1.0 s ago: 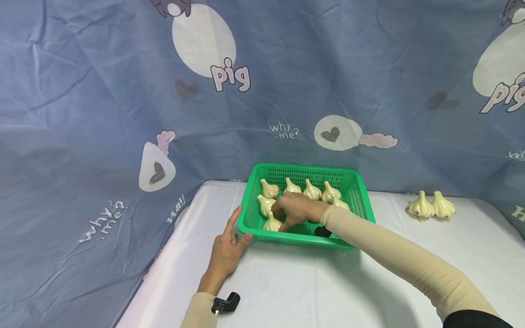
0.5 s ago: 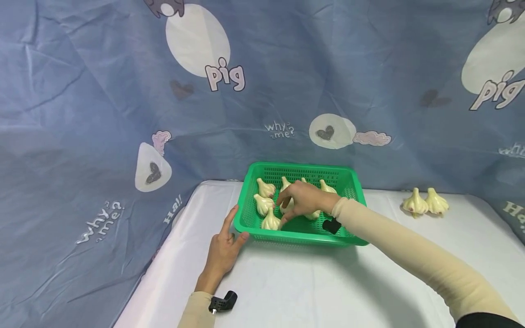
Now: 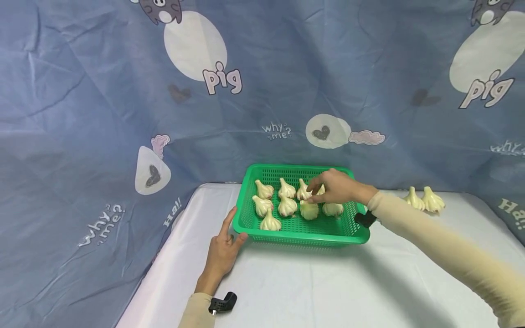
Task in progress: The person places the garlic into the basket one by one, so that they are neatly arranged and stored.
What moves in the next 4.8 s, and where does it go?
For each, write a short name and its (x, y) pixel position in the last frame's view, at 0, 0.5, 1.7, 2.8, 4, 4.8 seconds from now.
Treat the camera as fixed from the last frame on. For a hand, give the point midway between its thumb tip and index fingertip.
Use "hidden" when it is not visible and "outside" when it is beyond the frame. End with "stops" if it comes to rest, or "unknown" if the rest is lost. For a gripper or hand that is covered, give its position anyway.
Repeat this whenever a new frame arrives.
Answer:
white garlic bulb: (413, 200) (413, 200) (409, 203) (404, 195) (350, 181) (307, 201)
right hand: (303, 198) (372, 182) (402, 201) (399, 195) (346, 183) (304, 202)

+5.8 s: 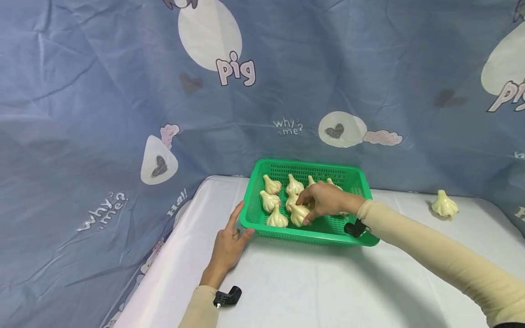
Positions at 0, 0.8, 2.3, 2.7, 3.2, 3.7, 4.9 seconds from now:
right hand: (295, 216) (299, 225) (301, 217) (332, 198) (402, 195) (441, 202) (433, 202)

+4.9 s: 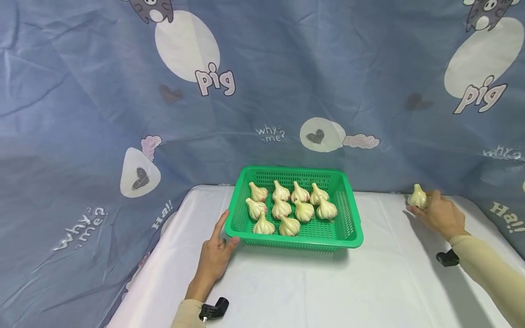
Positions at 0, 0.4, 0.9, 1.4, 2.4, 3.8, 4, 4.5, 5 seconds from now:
white garlic bulb: (418, 199) (416, 199) (416, 193) (408, 193) (374, 188) (318, 207) (314, 212) (308, 219) (309, 223)
right hand: (413, 201) (413, 203) (410, 194) (401, 195) (365, 191) (313, 214) (310, 216) (308, 224) (306, 228)

